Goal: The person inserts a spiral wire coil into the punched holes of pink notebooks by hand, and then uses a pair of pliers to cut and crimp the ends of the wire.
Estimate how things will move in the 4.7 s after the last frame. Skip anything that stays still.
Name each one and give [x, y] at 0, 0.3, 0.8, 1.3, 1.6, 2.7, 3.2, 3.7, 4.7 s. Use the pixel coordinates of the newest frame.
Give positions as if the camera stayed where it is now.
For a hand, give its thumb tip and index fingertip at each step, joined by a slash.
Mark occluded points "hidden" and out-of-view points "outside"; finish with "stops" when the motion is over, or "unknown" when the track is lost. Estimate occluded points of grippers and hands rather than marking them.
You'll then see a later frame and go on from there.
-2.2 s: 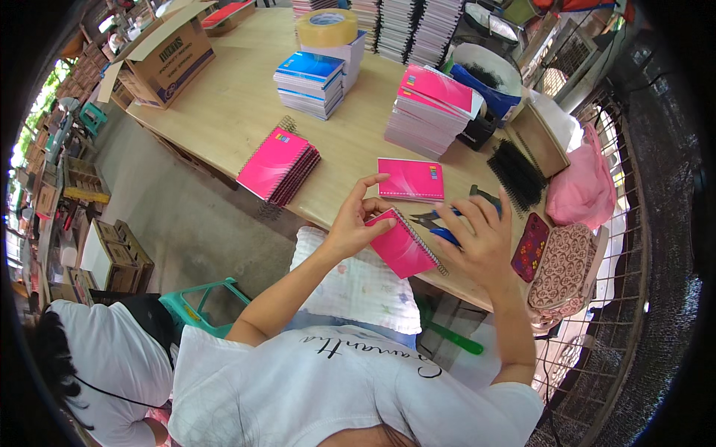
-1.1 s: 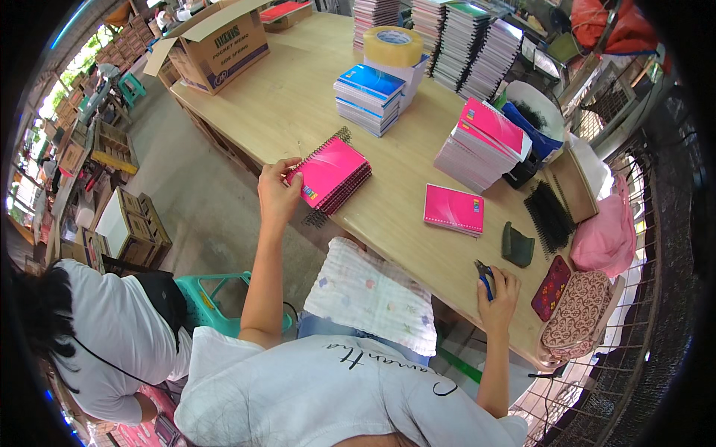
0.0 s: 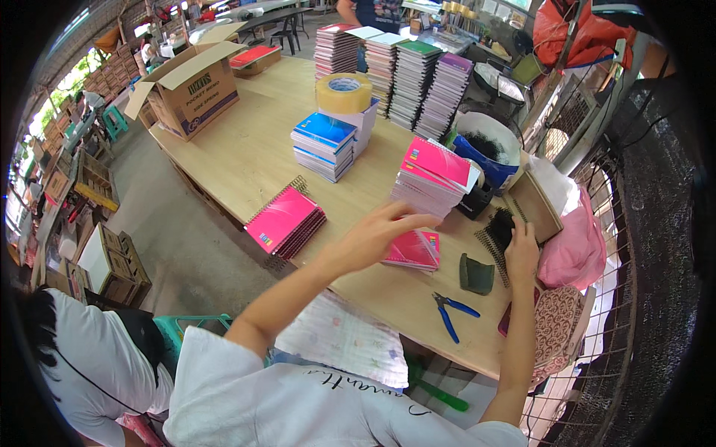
pink notebook: [393, 271] [384, 284] [387, 285] [392, 288] [391, 292] [399, 295] [404, 310] [404, 312] [393, 310]
blue-handled pliers: [449, 310] [449, 310] [449, 310] [449, 310] [449, 310] [449, 310] [449, 310] [449, 310] [399, 302]
dark green rubber pad: [477, 275] [477, 275] [477, 275] [477, 275] [468, 269] [426, 289] [409, 285] [481, 269] [484, 279]
black spiral wire coil: hidden hidden [432, 296] [421, 292] [434, 304] [408, 295] [415, 312] stops
left hand: [398, 238]/[426, 231] [367, 280]/[371, 269] [380, 280]/[374, 270] [382, 283]/[376, 273] [392, 292]/[379, 276] [385, 285]/[379, 266] [389, 289]/[385, 263] [395, 292]/[395, 253] [392, 290]/[389, 248]
right hand: [512, 235]/[513, 219] [438, 289]/[436, 277] [422, 298]/[421, 291] [413, 299]/[421, 286] [460, 276]/[475, 259] [432, 289]/[419, 278] [418, 292]/[410, 282] [475, 275]/[485, 257] [422, 306]/[423, 285]

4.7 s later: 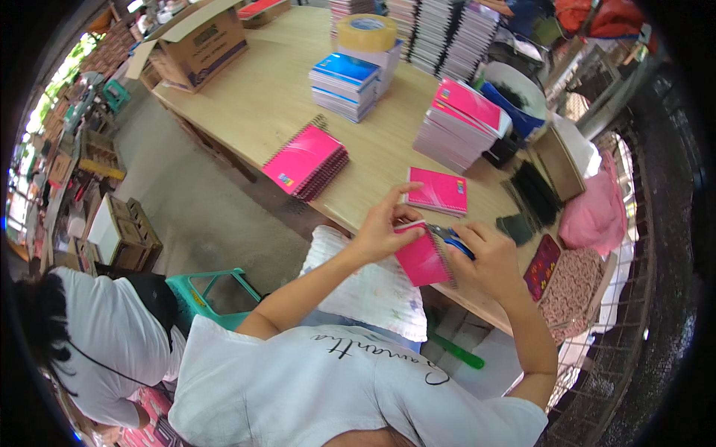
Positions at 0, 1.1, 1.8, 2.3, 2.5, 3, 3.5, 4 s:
pink notebook: [421, 255] [302, 157] stops
pink notebook: [436, 190] [436, 190] [432, 199] [420, 216] [414, 224] stops
blue-handled pliers: [450, 237] [462, 240] [502, 251] stops
black spiral wire coil: hidden hidden hidden hidden [484, 219] [463, 231] [453, 233] [459, 244]
left hand: [421, 233]/[419, 189] [348, 129]/[359, 123] [449, 207]/[463, 210] [429, 182]/[470, 175] [386, 217]/[407, 202] [407, 222]/[404, 211] [405, 220]/[402, 210] [417, 233]/[405, 213]
right hand: [453, 251]/[454, 229] [470, 262]/[484, 244] [509, 193]/[513, 185] [530, 193]/[533, 186] [487, 223]/[484, 213] [454, 235]/[454, 226] [447, 238]/[448, 224] [501, 225]/[510, 215]

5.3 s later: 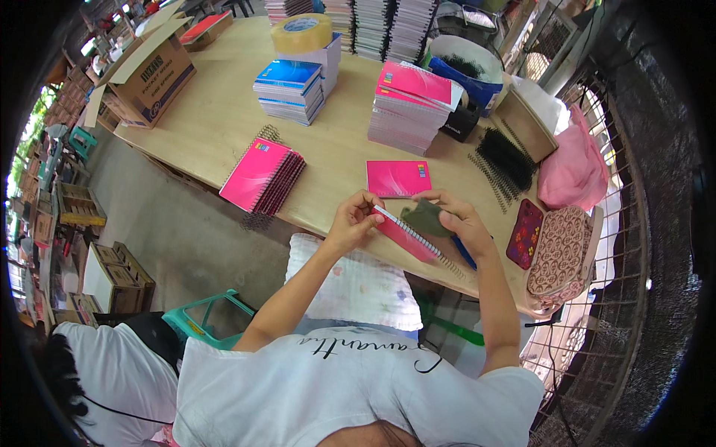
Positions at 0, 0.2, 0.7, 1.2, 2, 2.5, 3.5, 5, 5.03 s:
pink notebook: [405, 236] [407, 240] [400, 238] [395, 235] [392, 246] [393, 246] [384, 244] [257, 171] [259, 170]
blue-handled pliers: [462, 250] [462, 250] [462, 250] [449, 232] [396, 219] [399, 213] [397, 215] [462, 235] [462, 235]
dark green rubber pad: [427, 219] [421, 219] [461, 190] stops
black spiral wire coil: [426, 245] [424, 246] [415, 236] [412, 229] [411, 238] [413, 238] [403, 234] hidden hidden
left hand: [384, 218]/[380, 205] [388, 221]/[384, 206] [384, 221]/[375, 187] [384, 217]/[373, 175] [384, 221]/[372, 171] [387, 222]/[370, 168] [380, 220]/[362, 168] [214, 198]/[220, 170] [218, 193]/[226, 168]
right hand: [424, 221]/[414, 216] [420, 222]/[411, 214] [453, 207]/[466, 186] [458, 239]/[471, 223] [418, 222]/[411, 196] [420, 217]/[414, 192] [413, 228]/[414, 205] [294, 135]/[292, 134] [294, 134]/[290, 137]

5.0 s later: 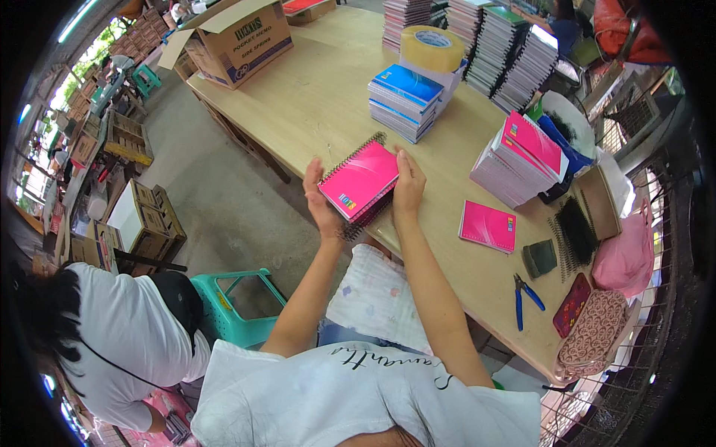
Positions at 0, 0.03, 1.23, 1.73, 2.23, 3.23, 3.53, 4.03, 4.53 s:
pink notebook: [359, 179] [360, 178] [363, 162] stops
pink notebook: [488, 226] [488, 226] [479, 232] [460, 255] [458, 259] [463, 264] stops
black spiral wire coil: hidden hidden hidden [506, 264] [496, 272] [504, 294] [505, 295] [492, 276] [505, 289]
stack of spiral-bound pink notebooks: [362, 190] [363, 189] [370, 177] stops
left hand: [304, 192]/[313, 162] [309, 188]/[319, 162] [497, 234]/[512, 236] [446, 250]/[450, 237] [453, 254]/[448, 241] [459, 261]/[453, 245] [471, 265]/[457, 244] [467, 267]/[455, 248] [472, 269]/[460, 245]
right hand: [403, 152]/[397, 149] [403, 152]/[394, 151] [552, 231]/[559, 224] [512, 268]/[512, 257] [501, 274]/[498, 267] [521, 263]/[534, 245] [520, 268]/[530, 247] [490, 279]/[494, 272] [536, 270]/[538, 246]

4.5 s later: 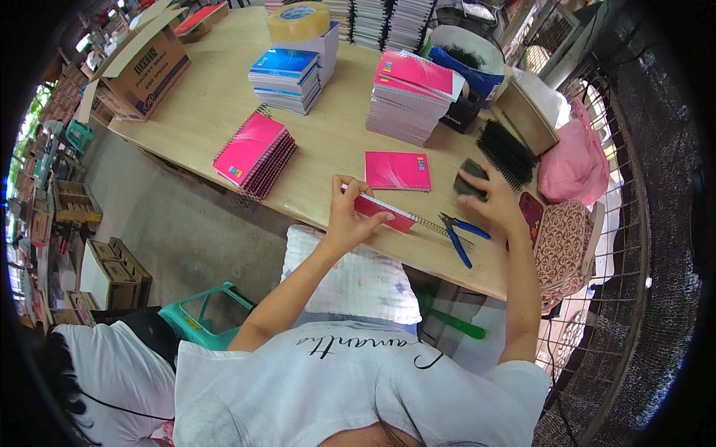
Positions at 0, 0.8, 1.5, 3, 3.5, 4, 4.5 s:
pink notebook: [385, 213] [392, 217] [391, 223] [384, 230] [250, 155] [247, 144] [247, 144]
blue-handled pliers: [458, 231] [458, 231] [458, 231] [393, 198] [431, 229] [436, 228] [436, 228]
dark green rubber pad: [470, 180] [420, 202] [390, 203] hidden [468, 183] stops
black spiral wire coil: [434, 228] [427, 236] [405, 228] [403, 218] hidden hidden hidden
left hand: [392, 217]/[370, 196] [397, 222]/[376, 195] [366, 202]/[355, 177] [369, 202]/[346, 148] [275, 114]/[279, 116] [315, 130]/[326, 120] [411, 180]/[433, 177]
right hand: [466, 200]/[462, 176] [431, 196]/[418, 199] [398, 196]/[395, 193] [409, 206]/[403, 180] [438, 236]/[442, 214] [468, 215]/[474, 196] [491, 162]/[496, 156]

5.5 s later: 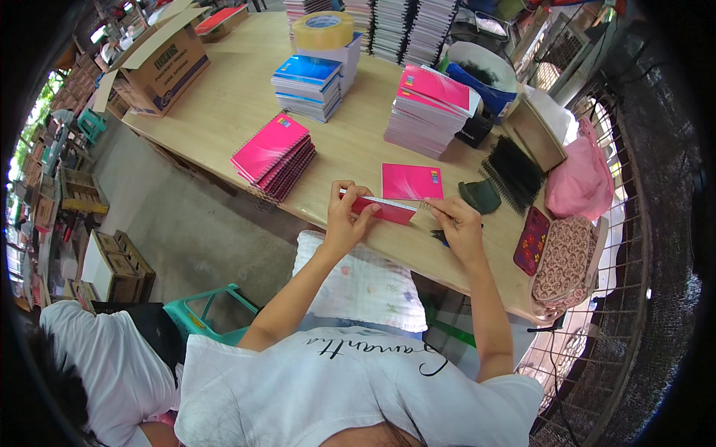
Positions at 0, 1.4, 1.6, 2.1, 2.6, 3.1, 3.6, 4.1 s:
pink notebook: [384, 210] [384, 213] [390, 214] [394, 215] [399, 216] [401, 220] [397, 218] [398, 228]
blue-handled pliers: [442, 236] [442, 236] [442, 236] [442, 236] [442, 236] [442, 236] [460, 241] [426, 199]
dark green rubber pad: [480, 196] [470, 195] [474, 186] [433, 212] [424, 195] [402, 189] [429, 178] [429, 178]
black spiral wire coil: [425, 205] [431, 221] [439, 230] [426, 228] [411, 217] [411, 220] [412, 205] [415, 215]
left hand: [377, 207]/[368, 196] [387, 213]/[369, 198] [396, 216]/[373, 196] [396, 219]/[378, 194] [399, 220]/[382, 193] [377, 205]/[369, 181] [379, 199]/[360, 158] [384, 204]/[352, 152]
right hand: [436, 214]/[430, 199] [457, 197]/[463, 181] [470, 197]/[466, 181] [435, 206]/[424, 199] [423, 201]/[411, 194] [408, 192]/[400, 183] [460, 250]/[473, 231] [433, 210]/[428, 182]

